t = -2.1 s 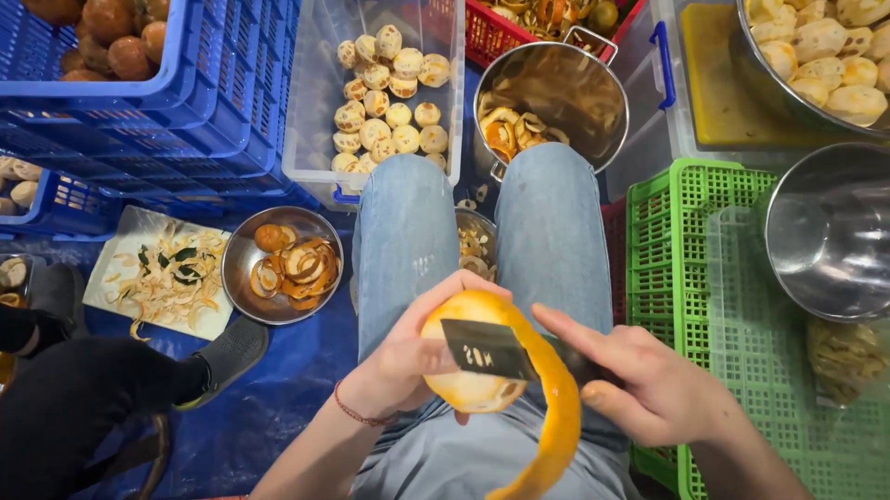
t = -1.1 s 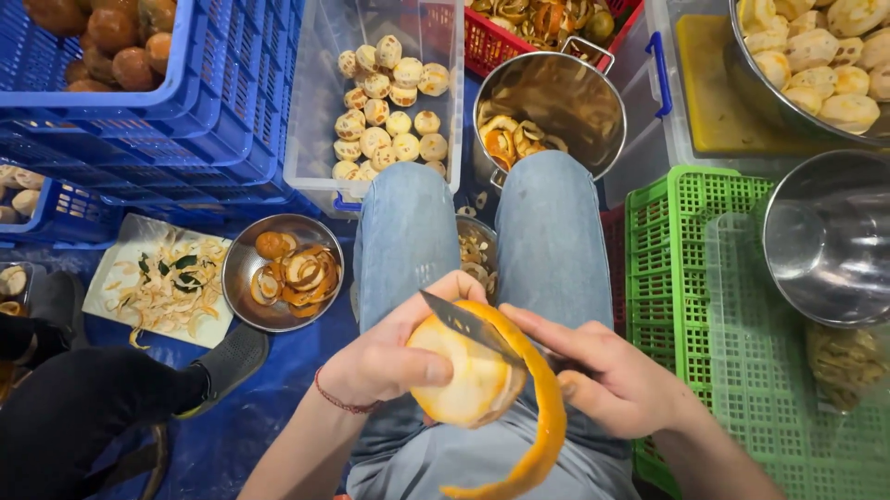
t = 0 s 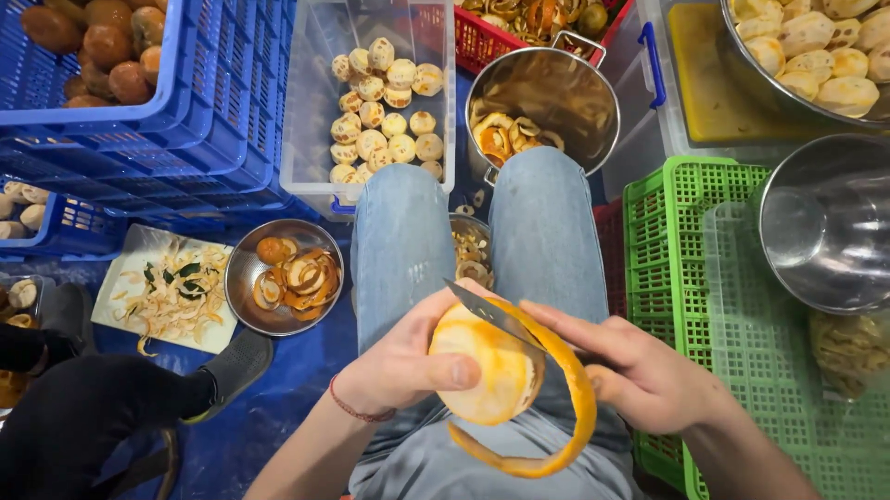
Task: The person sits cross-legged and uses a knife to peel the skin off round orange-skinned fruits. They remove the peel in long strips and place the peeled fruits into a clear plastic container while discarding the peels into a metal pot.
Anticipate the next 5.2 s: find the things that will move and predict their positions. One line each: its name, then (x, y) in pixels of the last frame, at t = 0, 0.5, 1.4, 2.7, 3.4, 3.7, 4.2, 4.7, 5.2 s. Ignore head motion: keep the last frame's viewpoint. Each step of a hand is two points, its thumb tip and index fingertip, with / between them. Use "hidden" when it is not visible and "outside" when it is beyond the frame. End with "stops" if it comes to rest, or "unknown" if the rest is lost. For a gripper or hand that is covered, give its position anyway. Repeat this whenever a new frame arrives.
wide-bladed knife with red handle: (542, 340) (536, 338) (523, 333) (500, 359) (514, 356) (515, 350) (506, 341) (507, 356) (523, 324)
round orange-skinned fruit with pale flesh: (485, 364) (456, 309) (470, 342) (464, 346) (444, 349) (457, 355) (447, 317) (454, 340) (463, 327)
left hand: (472, 370)/(506, 317) (469, 356)/(464, 284) (474, 368)/(496, 289) (476, 365)/(487, 310) (456, 408)/(471, 295) (465, 417)/(486, 353) (460, 375)/(472, 278) (467, 403)/(481, 288) (502, 385)/(479, 277)
right hand: (584, 378)/(527, 307) (565, 376)/(548, 298) (550, 358)/(517, 296) (536, 391)/(510, 320) (546, 388)/(503, 315) (544, 385)/(503, 315) (535, 379)/(526, 292) (536, 395)/(516, 306) (546, 362)/(517, 296)

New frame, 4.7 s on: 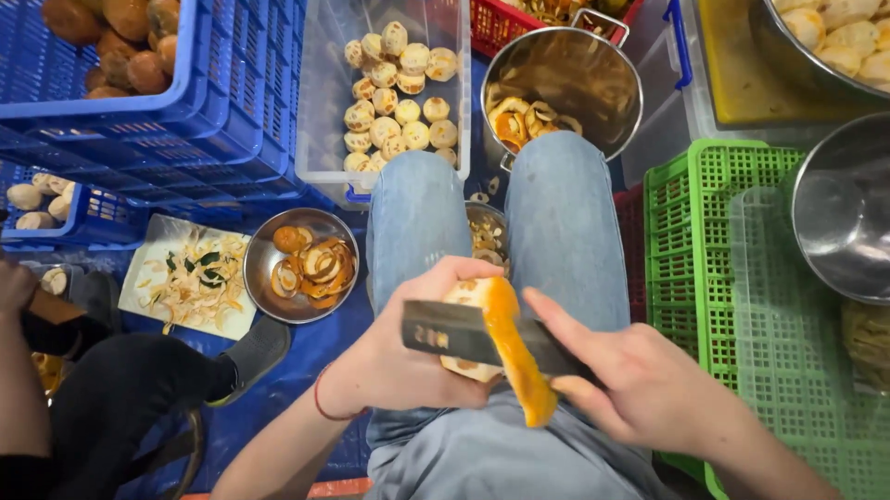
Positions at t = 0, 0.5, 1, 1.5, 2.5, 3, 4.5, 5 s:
wide-bladed knife with red handle: (526, 344) (542, 312) (530, 333) (534, 355) (524, 335) (553, 319) (516, 363) (495, 379)
round orange-skinned fruit with pale flesh: (473, 328) (483, 315) (473, 323) (471, 305) (478, 326) (499, 320) (474, 315) (451, 308)
left hand: (486, 391)/(500, 276) (523, 374)/(499, 264) (488, 367)/(504, 293) (484, 376)/(496, 262) (514, 371)/(496, 270) (516, 382)/(504, 264) (521, 369)/(478, 277) (465, 318)/(439, 267)
right hand: (556, 384)/(535, 294) (566, 351)/(536, 284) (558, 369)/(541, 287) (561, 395)/(557, 304) (538, 380)/(540, 289) (562, 355)/(544, 283) (534, 397)/(550, 313) (505, 411)/(522, 324)

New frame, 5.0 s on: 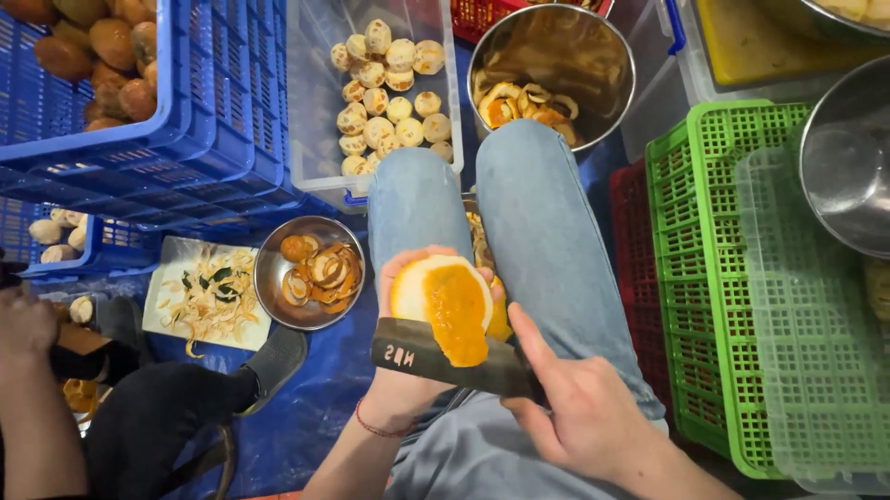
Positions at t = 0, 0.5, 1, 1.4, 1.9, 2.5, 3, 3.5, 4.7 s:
wide-bladed knife with red handle: (498, 369) (507, 361) (499, 357) (613, 286) (559, 310) (527, 243) (544, 169) (512, 252) (539, 240)
round orange-skinned fruit with pale flesh: (439, 303) (448, 325) (479, 339) (436, 349) (493, 360) (432, 295) (435, 283) (436, 283) (441, 221)
left hand: (454, 311)/(424, 262) (461, 411)/(453, 282) (481, 410)/(502, 319) (436, 397)/(463, 328) (516, 385)/(510, 347) (446, 308)/(448, 277) (445, 300)/(454, 266) (429, 304)/(459, 260) (411, 210)/(446, 195)
right hand: (511, 400)/(520, 312) (530, 393)/(536, 303) (523, 387)/(500, 308) (613, 293)/(597, 233) (562, 314)/(537, 287) (527, 211)/(525, 250) (540, 137)/(531, 164) (481, 274)/(504, 193) (530, 232)/(531, 209)

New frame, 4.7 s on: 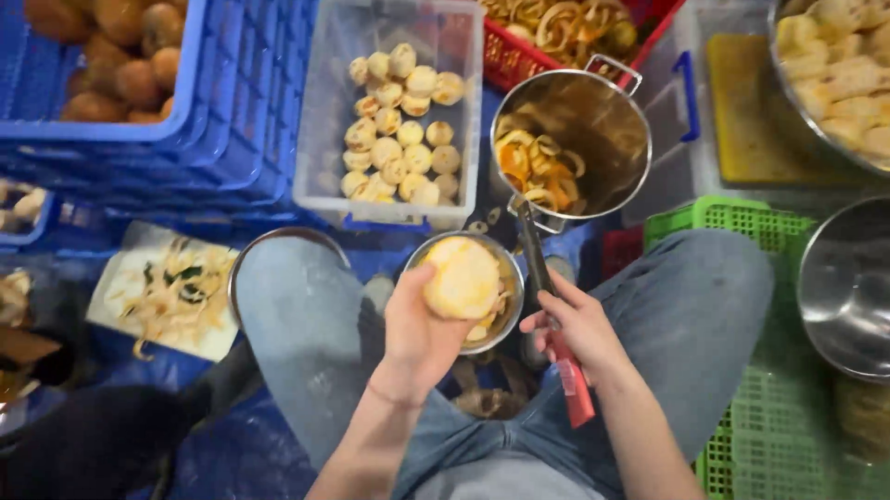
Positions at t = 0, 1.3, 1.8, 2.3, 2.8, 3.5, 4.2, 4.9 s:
wide-bladed knife with red handle: (547, 303) (586, 390) (532, 392) (523, 390) (556, 392) (533, 349) (638, 329) (582, 340)
round orange-skinned fruit with pale flesh: (460, 278) (471, 321) (467, 325) (484, 342) (502, 408) (468, 329) (464, 315) (482, 293)
left hand: (433, 264)/(466, 248) (456, 314)/(475, 288) (448, 330)/(483, 316) (445, 336)/(487, 314) (489, 413)/(518, 346) (442, 321)/(479, 305) (438, 302)/(485, 293) (465, 282)/(484, 273)
right hand: (540, 295)/(542, 269) (584, 402)/(585, 368) (553, 425)/(549, 398) (550, 430)/(549, 396) (593, 427)/(583, 388) (545, 378)/(547, 312) (625, 321)/(634, 269) (581, 351)/(584, 296)

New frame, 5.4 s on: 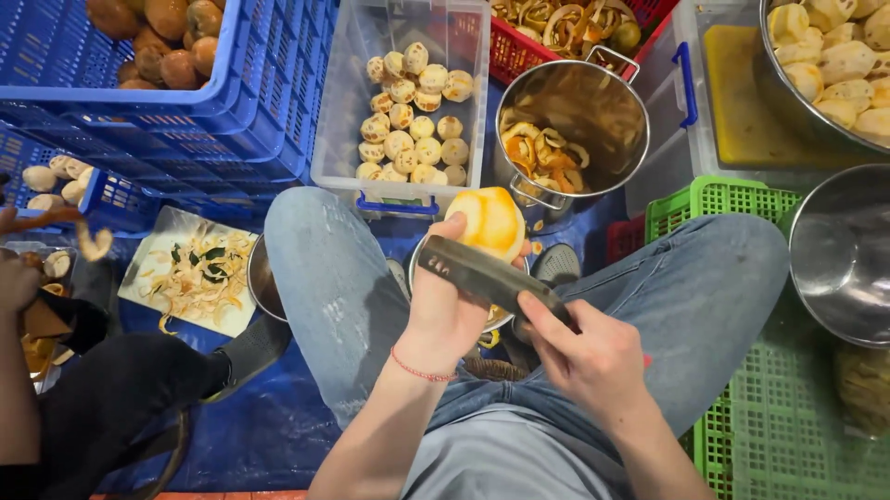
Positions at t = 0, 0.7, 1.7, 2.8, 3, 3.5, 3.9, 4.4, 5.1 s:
wide-bladed knife with red handle: (517, 289) (522, 263) (510, 158) (510, 191) (508, 184) (529, 171) (504, 204) (534, 208) (482, 215)
round orange-skinned fruit with pale flesh: (484, 228) (491, 232) (472, 154) (468, 162) (479, 170) (492, 157) (484, 182) (462, 176) (453, 155)
left hand: (462, 215)/(495, 209) (466, 217)/(498, 217) (447, 136)/(463, 142) (444, 148)/(460, 141) (455, 161)/(470, 153) (476, 152)/(499, 129) (475, 188)/(481, 158) (455, 177)/(461, 160) (431, 155)/(438, 123)
right hand: (532, 322)/(524, 299) (545, 299)/(531, 271) (524, 188)/(530, 131) (523, 219)/(532, 161) (521, 212)/(530, 152) (545, 206)/(561, 143) (525, 234)/(537, 177) (537, 222)/(537, 179) (496, 245)/(509, 186)

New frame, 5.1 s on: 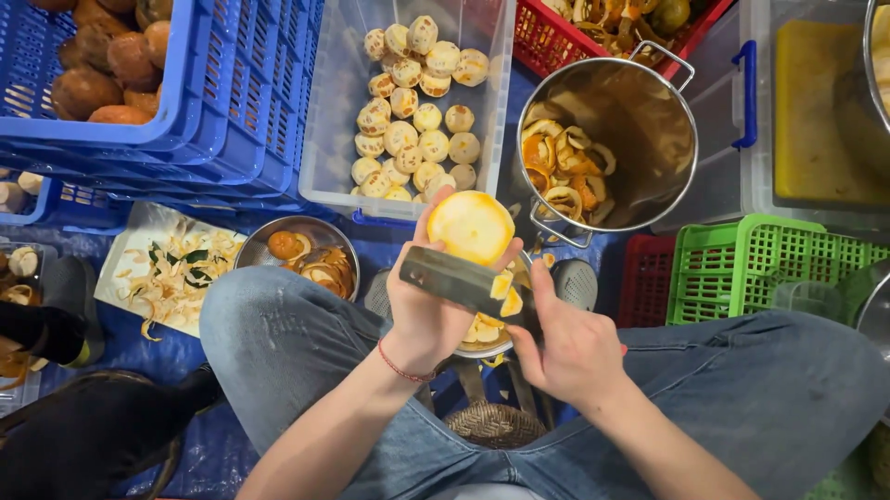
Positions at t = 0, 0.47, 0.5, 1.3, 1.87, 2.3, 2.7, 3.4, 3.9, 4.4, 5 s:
wide-bladed knife with red handle: (501, 294) (500, 277) (502, 278) (563, 268) (522, 288) (541, 297) (516, 305) (540, 308) (526, 316) (511, 299) (553, 284)
round orange-skinned fruit with pale flesh: (470, 233) (477, 241) (474, 241) (505, 265) (483, 268) (507, 286) (486, 273) (500, 313) (487, 273) (492, 276) (502, 295)
left hand: (443, 239)/(452, 186) (433, 241)/(460, 196) (432, 240)/(459, 196) (484, 248)/(499, 234) (462, 237)/(484, 232) (496, 258)/(511, 258) (464, 223)/(489, 238) (494, 263)/(522, 260) (479, 261)/(495, 240) (495, 266)/(501, 249) (502, 285)/(522, 266)
right hand: (514, 330)/(536, 265) (526, 317)/(542, 248) (526, 316)/(543, 246) (584, 290)/(545, 256) (548, 325)/(549, 252) (561, 327)/(547, 257) (539, 336)/(543, 262) (563, 337)/(539, 281) (544, 345)/(551, 270) (535, 336)/(543, 261) (577, 314)/(540, 269)

